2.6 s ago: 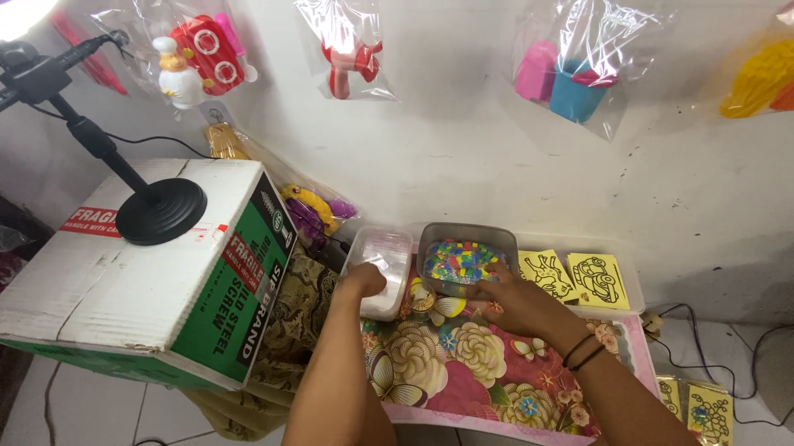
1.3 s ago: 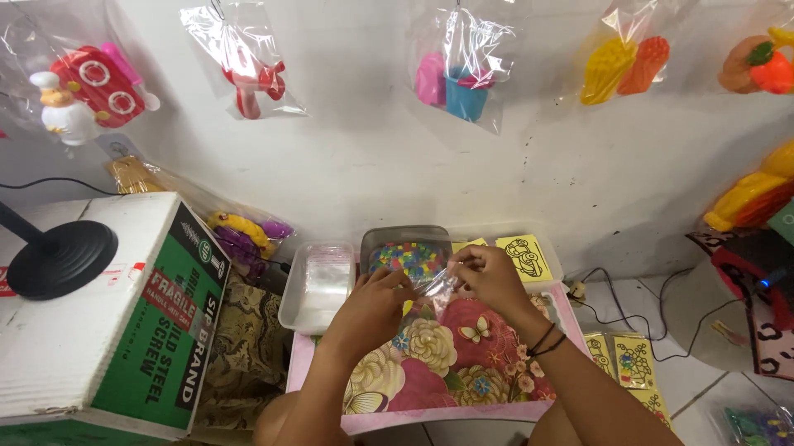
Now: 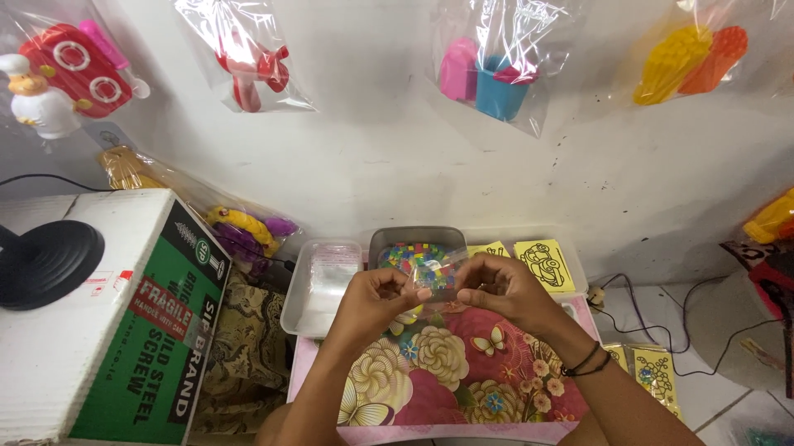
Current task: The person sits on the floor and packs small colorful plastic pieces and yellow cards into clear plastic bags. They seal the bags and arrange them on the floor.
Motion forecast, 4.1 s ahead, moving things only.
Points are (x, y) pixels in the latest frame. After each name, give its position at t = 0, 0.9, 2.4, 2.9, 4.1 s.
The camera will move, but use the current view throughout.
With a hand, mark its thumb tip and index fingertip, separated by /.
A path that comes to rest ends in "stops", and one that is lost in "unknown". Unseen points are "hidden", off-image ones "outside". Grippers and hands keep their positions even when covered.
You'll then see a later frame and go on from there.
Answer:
clear plastic bag: (440, 275) (447, 299) (361, 279) (380, 274) (394, 278)
left hand: (427, 297)/(418, 297) (427, 289)/(424, 265) (354, 282)/(347, 290) (356, 281)/(348, 288) (370, 285)/(365, 296)
right hand: (460, 295)/(457, 283) (459, 313)/(454, 290) (401, 333)/(393, 316) (419, 309)/(412, 289) (494, 282)/(503, 253)

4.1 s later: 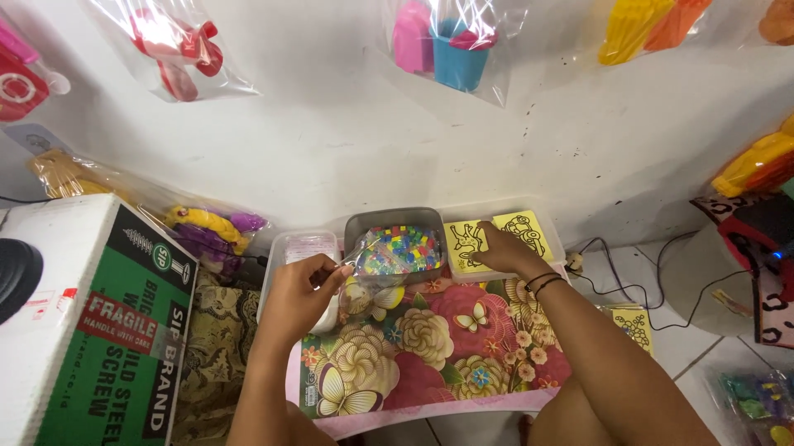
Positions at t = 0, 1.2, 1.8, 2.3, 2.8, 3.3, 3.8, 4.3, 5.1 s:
clear plastic bag: (367, 263) (372, 263) (371, 266) (373, 267) (374, 269) (374, 283) stops
yellow card with deer drawing: (466, 245) (464, 244) (465, 240) (487, 228) (479, 223) (495, 231) (476, 241) (478, 239) (461, 222)
right hand: (473, 257)/(480, 226) (470, 255)/(480, 240) (474, 253)/(484, 223) (508, 214)/(506, 212) (503, 202)/(507, 220) (516, 217)/(520, 209) (500, 236)/(509, 233) (501, 237)/(508, 236) (500, 219)/(492, 205)

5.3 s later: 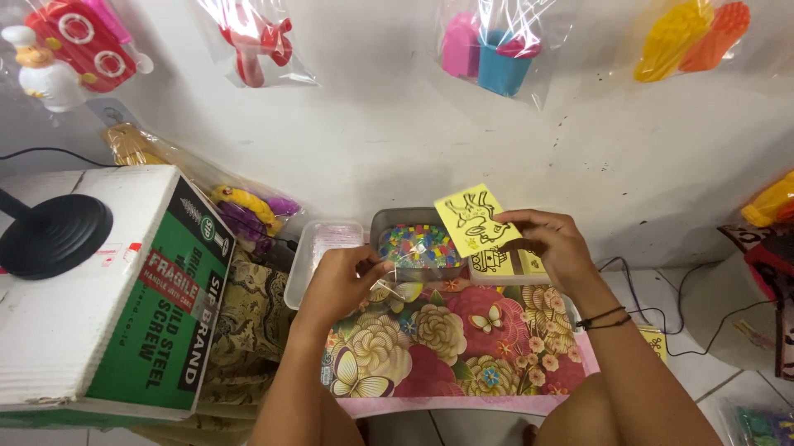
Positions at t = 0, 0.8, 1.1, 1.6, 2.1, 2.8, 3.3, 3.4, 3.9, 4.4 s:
clear plastic bag: (404, 273) (403, 269) (405, 268) (401, 263) (400, 276) (438, 289) (442, 282) (443, 283) (441, 284) (442, 258)
yellow card with deer drawing: (476, 219) (477, 222) (460, 220) (448, 237) (450, 254) (478, 268) (467, 274) (461, 277) (444, 283) (439, 260)
left hand: (387, 269)/(378, 273) (391, 269)/(383, 275) (390, 266)/(382, 273) (385, 256)/(382, 263) (405, 281)/(404, 276) (460, 330)/(436, 308) (451, 311)/(423, 310) (448, 311)/(425, 309) (421, 274)/(414, 276) (417, 271)/(416, 265)
right hand: (524, 233)/(501, 217) (512, 216)/(507, 227) (493, 230)/(490, 226) (481, 244)/(477, 240) (490, 248)/(474, 236) (516, 229)/(481, 233) (475, 273)/(474, 246) (469, 276)/(468, 246) (469, 264)/(451, 226) (475, 248)/(474, 228)

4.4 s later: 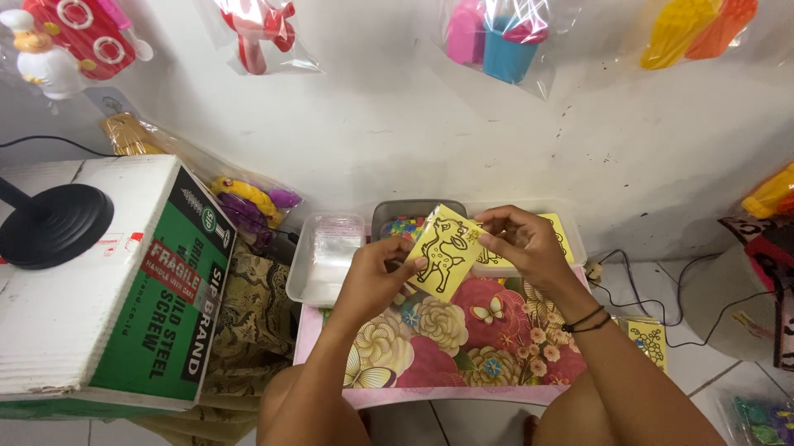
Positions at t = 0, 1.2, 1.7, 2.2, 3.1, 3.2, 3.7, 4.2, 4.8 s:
clear plastic bag: (447, 250) (445, 281) (442, 291) (426, 290) (360, 271) (361, 270) (362, 272) (361, 270) (386, 279)
yellow card with deer drawing: (444, 253) (444, 286) (439, 298) (422, 297) (354, 278) (355, 277) (357, 279) (356, 278) (383, 284)
left hand: (422, 264)/(421, 258) (435, 277)/(429, 264) (433, 274)/(427, 264) (426, 271)/(422, 258) (355, 253)/(352, 240) (356, 253)/(352, 240) (359, 256)/(357, 244) (359, 259)/(358, 245) (389, 278)/(386, 254)
right hand: (480, 241)/(479, 220) (479, 258)/(462, 234) (476, 266)/(451, 233) (461, 270)/(445, 232) (435, 261)/(436, 253) (429, 260)/(434, 257) (421, 260)/(427, 255) (432, 251)/(438, 253) (472, 239)/(466, 226)

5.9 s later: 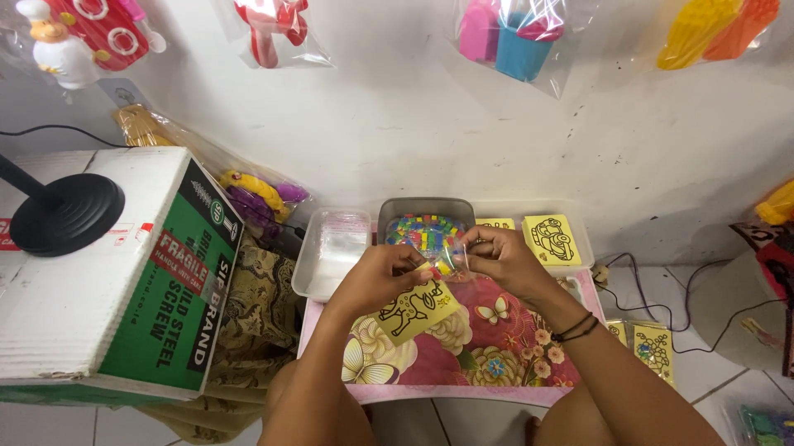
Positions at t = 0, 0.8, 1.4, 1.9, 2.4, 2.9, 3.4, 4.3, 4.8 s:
clear plastic bag: (422, 300) (421, 307) (430, 309) (434, 321) (442, 279) (440, 270) (441, 268) (446, 273) (445, 273)
yellow card with deer drawing: (417, 306) (416, 312) (427, 314) (430, 326) (438, 281) (435, 270) (436, 270) (441, 274) (440, 274)
small packet of colorful pieces: (443, 265) (445, 276) (434, 280) (438, 291) (446, 258) (445, 252) (440, 252) (432, 246) (426, 245)
left hand: (426, 279)/(423, 273) (429, 282)/(430, 277) (431, 294)/(435, 272) (431, 306)/(442, 257) (415, 250)/(408, 232) (427, 260)/(416, 230) (426, 258)/(420, 250) (416, 253)/(420, 266) (417, 255)/(421, 267)
right hand: (462, 260)/(462, 251) (459, 272)/(464, 278) (450, 280)/(453, 279) (450, 292)/(447, 252) (466, 261)/(466, 232) (466, 254)/(465, 240) (463, 259)/(464, 249) (456, 253)/(465, 262) (453, 252)/(470, 264)

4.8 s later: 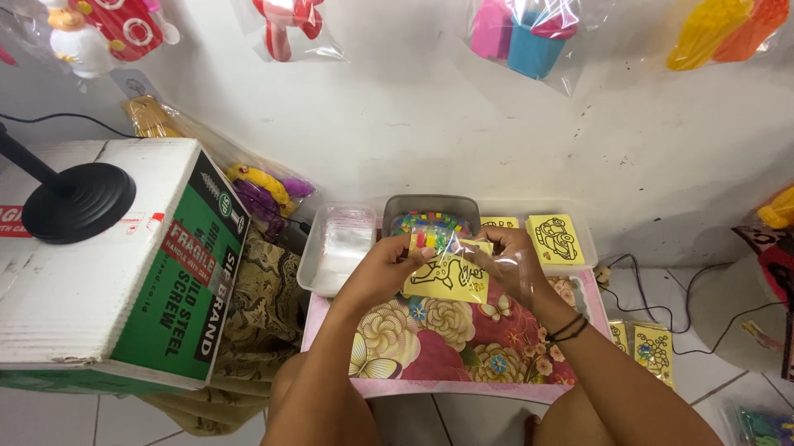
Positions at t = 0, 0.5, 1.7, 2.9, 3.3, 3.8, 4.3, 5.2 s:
clear plastic bag: (452, 269) (385, 205) (379, 210) (384, 211) (390, 218) (417, 232) (435, 235) (432, 240)
yellow card with deer drawing: (447, 270) (379, 208) (375, 211) (378, 214) (384, 220) (410, 233) (431, 237) (427, 241)
small packet of colorful pieces: (433, 240) (355, 193) (351, 194) (354, 196) (362, 200) (392, 210) (412, 216) (410, 218)
thin wooden stick: hidden hidden hidden hidden (479, 212) (474, 221) (469, 225) hidden
left hand: (424, 250)/(427, 263) (349, 203)/(359, 210) (341, 203)/(349, 202) (345, 206)/(352, 203) (352, 210)/(358, 207) (377, 215)/(386, 217) (413, 233)/(411, 225) (420, 248)/(409, 226)
right hand: (460, 247)/(477, 260) (467, 241)/(464, 252) (405, 294)/(395, 280) (411, 280)/(405, 279) (498, 211)/(495, 205) (502, 214)/(496, 212) (477, 233)/(473, 227) (471, 246)/(473, 234)

